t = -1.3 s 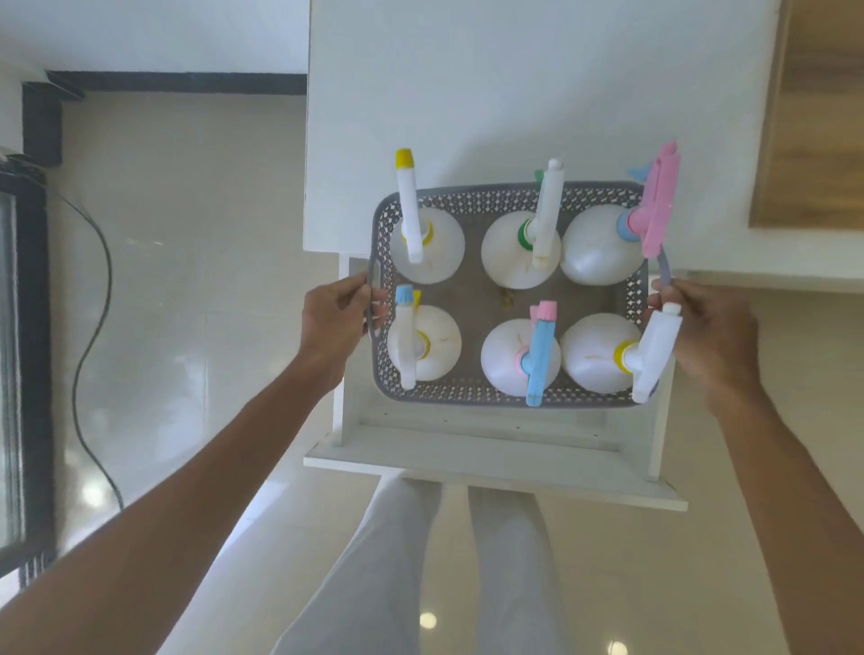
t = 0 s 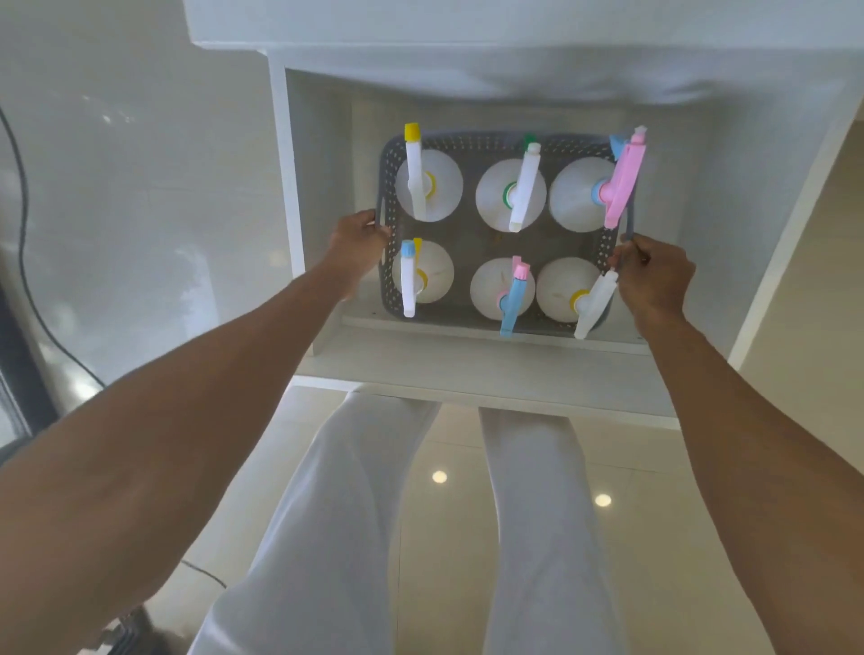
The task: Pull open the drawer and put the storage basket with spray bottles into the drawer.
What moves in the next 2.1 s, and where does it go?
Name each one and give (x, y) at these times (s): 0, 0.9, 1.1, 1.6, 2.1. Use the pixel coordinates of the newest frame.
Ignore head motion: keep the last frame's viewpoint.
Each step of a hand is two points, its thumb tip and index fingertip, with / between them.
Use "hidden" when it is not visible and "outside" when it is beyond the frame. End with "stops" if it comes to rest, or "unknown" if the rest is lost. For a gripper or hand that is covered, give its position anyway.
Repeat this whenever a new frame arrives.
white drawer: (527, 243) (527, 243) (527, 243) (526, 268) (539, 171)
left hand: (384, 235)/(399, 226) (433, 401)/(428, 336) (454, 467)/(438, 391) (467, 450)/(442, 378) (493, 396)/(449, 300)
right hand: (632, 255)/(612, 266) (557, 395)/(566, 351) (517, 454)/(541, 397) (505, 436)/(543, 374) (530, 369)/(559, 294)

